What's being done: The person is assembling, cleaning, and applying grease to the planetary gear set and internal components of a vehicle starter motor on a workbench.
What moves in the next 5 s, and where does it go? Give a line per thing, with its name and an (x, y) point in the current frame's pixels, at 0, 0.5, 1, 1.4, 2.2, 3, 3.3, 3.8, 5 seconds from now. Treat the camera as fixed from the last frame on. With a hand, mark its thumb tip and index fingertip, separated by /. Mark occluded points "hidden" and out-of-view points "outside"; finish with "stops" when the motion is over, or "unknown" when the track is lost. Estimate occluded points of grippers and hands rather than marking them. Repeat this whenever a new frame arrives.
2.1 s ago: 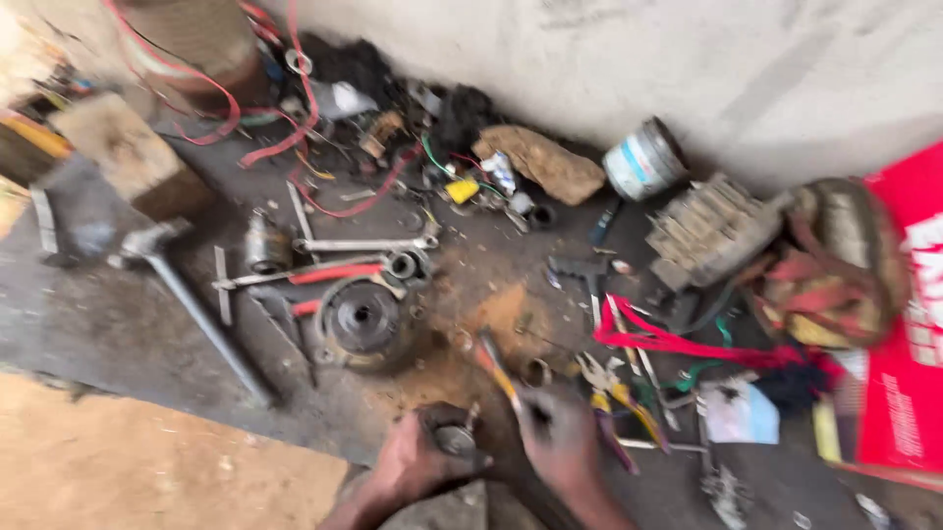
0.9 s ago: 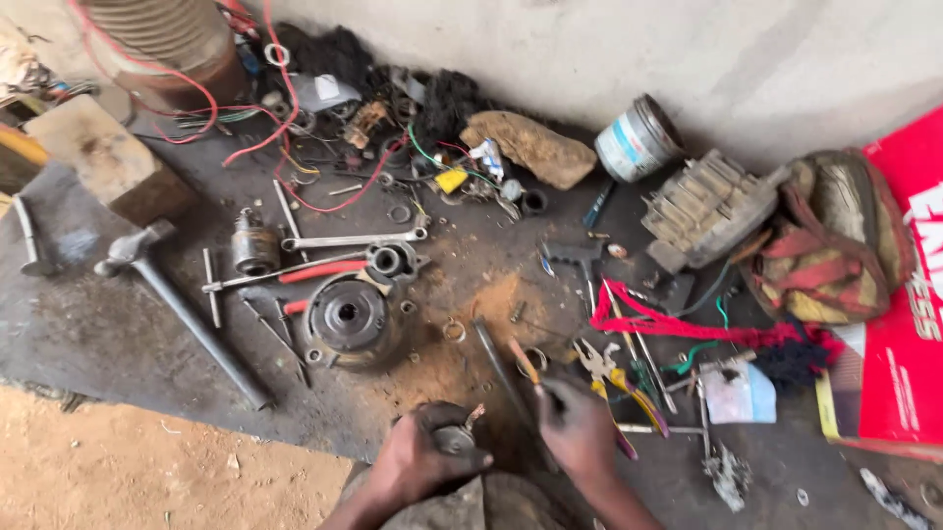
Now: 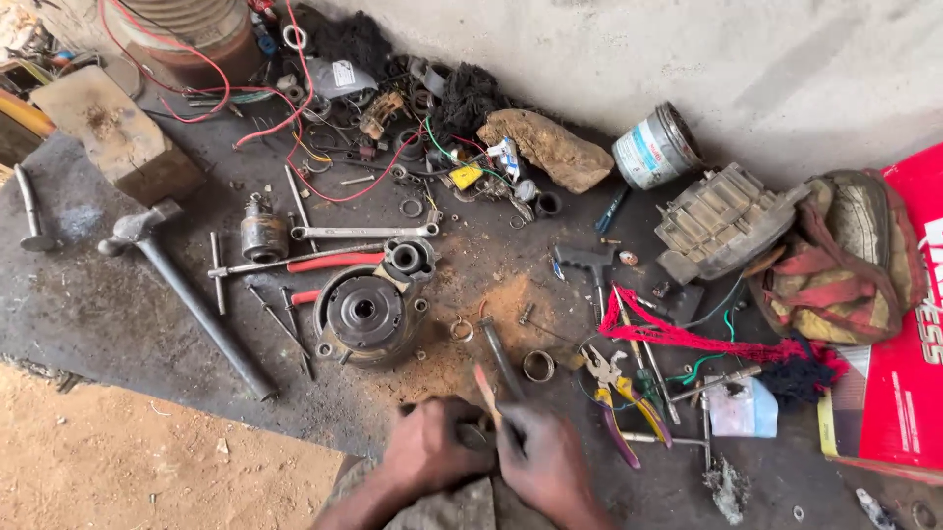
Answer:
black cylindrical starter motor body: (469, 436) (464, 440) (465, 436) (463, 444) (493, 403) (436, 483) (432, 488) (446, 521) (462, 513)
orange hacksaw blade: (489, 400) (504, 389) (481, 397) (513, 378) (602, 383) (509, 434) (568, 329) hidden hidden
left hand: (491, 461)/(480, 422) (489, 471)/(482, 424) (492, 464)/(481, 425) (485, 464)/(476, 428) (467, 352)/(496, 359) (429, 507)/(467, 431) (441, 529)/(449, 436) outside/(461, 430) outside/(468, 459)
right hand: (503, 428)/(501, 411) (519, 410)/(519, 394) (498, 422)/(495, 410) (516, 396)/(517, 378) (603, 392)/(597, 376) (538, 449)/(530, 426) (566, 381)/(575, 387) (522, 434)/(534, 437) (540, 455)/(553, 455)

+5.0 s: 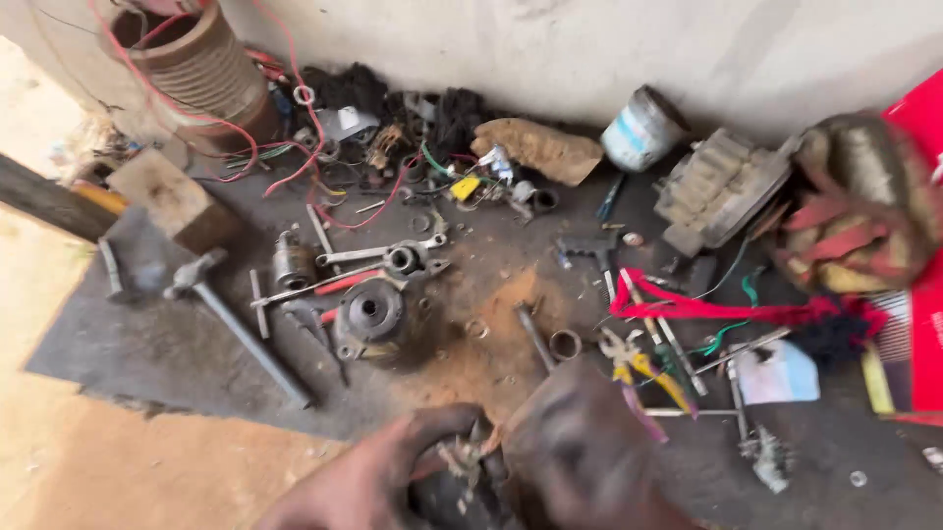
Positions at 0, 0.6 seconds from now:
black cylindrical starter motor body: (460, 486) (474, 506)
left hand: outside/(464, 440) (471, 496)/(484, 460)
right hand: (520, 427)/(527, 424) (549, 474)/(546, 482)

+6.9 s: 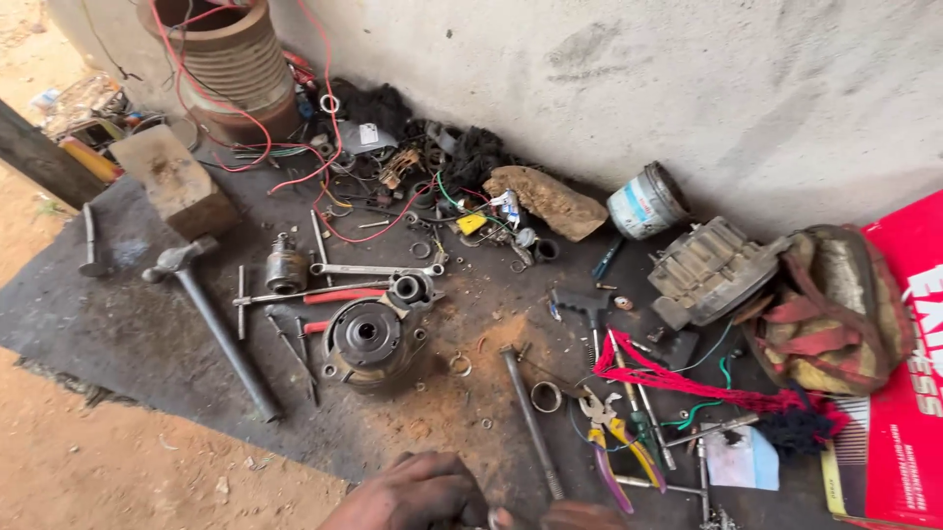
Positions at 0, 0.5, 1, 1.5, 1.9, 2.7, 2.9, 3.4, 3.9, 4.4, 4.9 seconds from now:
black cylindrical starter motor body: hidden hidden (455, 498) (448, 483) (445, 475) (456, 476) (454, 473) (437, 462) (478, 496) (480, 509) (459, 484)
orange hacksaw blade: hidden hidden (570, 411) (528, 396) (506, 399) (471, 409) (475, 397) (522, 396) (481, 400) (487, 393) (658, 414)
left hand: (471, 522)/(463, 518) (458, 488)/(464, 483) outside/(461, 453) (466, 473)/(456, 429) (481, 453)/(479, 447) (482, 454)/(478, 442) (477, 452)/(475, 442) (464, 429)/(471, 435) (491, 432)/(502, 441) (490, 446)/(500, 451) (480, 495)/(483, 443)

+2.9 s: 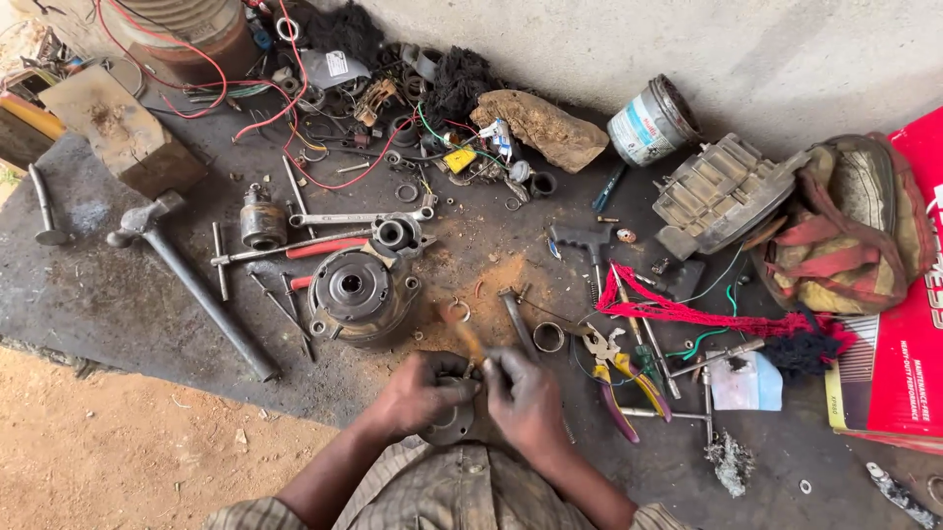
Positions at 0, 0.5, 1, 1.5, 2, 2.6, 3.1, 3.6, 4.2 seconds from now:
black cylindrical starter motor body: (454, 414) (433, 409) (480, 446) (483, 457) (466, 427) (454, 394) (427, 355) stops
orange hacksaw blade: (469, 339) (517, 334) (473, 345) (480, 336) (656, 338) stops
metal starter solenoid: (262, 221) (262, 221) (262, 221) (262, 221) (262, 221) (262, 221) (262, 221) (244, 211) (183, 250)
hollow metal solenoid plunger: (548, 337) (548, 337) (548, 337) (548, 337) (548, 337) (541, 331) (537, 313) (552, 318) (552, 318)
left hand: (474, 395)/(472, 384) (459, 373)/(466, 378) (485, 377)/(498, 385) (486, 391)/(497, 394) (479, 439)/(479, 387) (477, 412)/(454, 388) (362, 407)/(359, 390) (273, 212)/(232, 213) (158, 229)/(186, 230)
right hand: (490, 366)/(487, 359) (526, 373)/(527, 345) (521, 396)/(505, 365) (519, 392)/(506, 365) (662, 358)/(675, 345) (531, 326)/(535, 311) (532, 311)/(535, 287) unknown

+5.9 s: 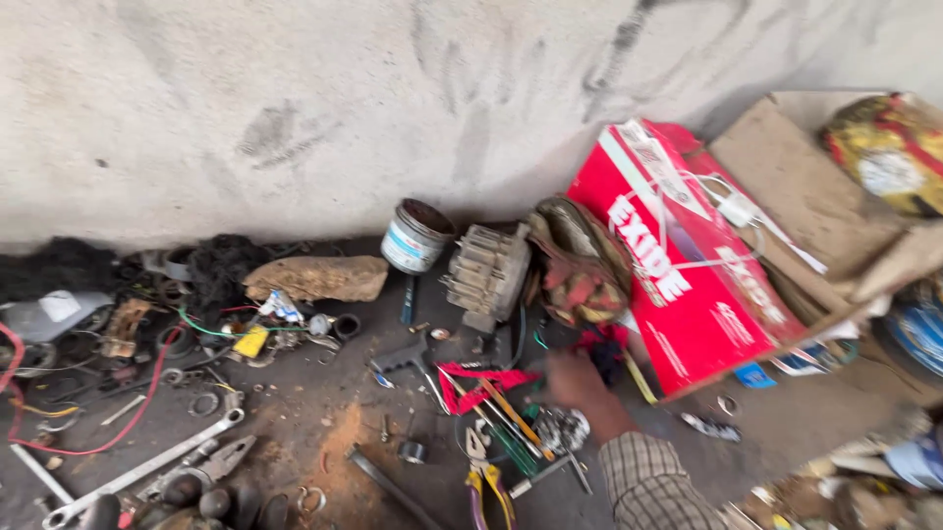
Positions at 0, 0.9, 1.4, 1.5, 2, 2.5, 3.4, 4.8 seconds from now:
metal starter solenoid: hidden (341, 471) (331, 483) (362, 486) outside (288, 482) (327, 491) (298, 501)
red stringy rag: (508, 378) (458, 455) (452, 427) (460, 409) (469, 416) (515, 387) (376, 485) hidden
right hand: (533, 390)/(535, 368) (414, 495)/(386, 494) (455, 383)/(444, 371) (471, 349)/(453, 333) (509, 346)/(501, 326) (514, 390)/(529, 366) (384, 511)/(381, 504) unknown

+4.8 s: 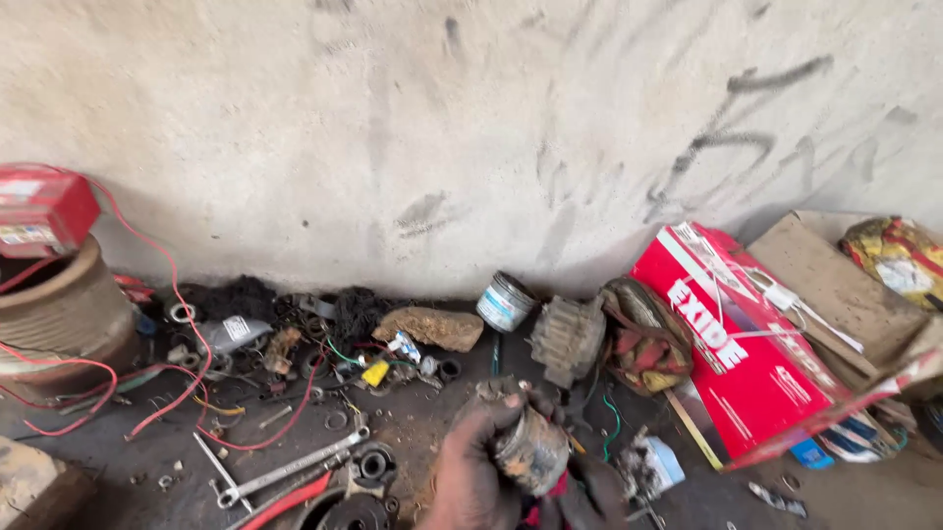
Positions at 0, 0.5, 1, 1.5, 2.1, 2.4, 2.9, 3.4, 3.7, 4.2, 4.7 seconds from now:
metal starter solenoid: (530, 450) (558, 430) (586, 478) (546, 476) (479, 429) (494, 439) (515, 472) (453, 440) (471, 449) (464, 470) (474, 509)
red stringy rag: hidden hidden hidden outside (581, 477) (548, 488) (551, 494) (508, 435) (490, 491) (498, 477) (531, 466)
left hand: (512, 404)/(530, 398) (546, 376)/(546, 373) (569, 480)/(585, 428) (520, 483)/(535, 437) (440, 387)/(476, 380) (462, 401)/(486, 396) (495, 465)/(505, 439) (431, 417)/(461, 415) (432, 423)/(463, 418) (424, 437)/(445, 422) (423, 470)/(471, 452)

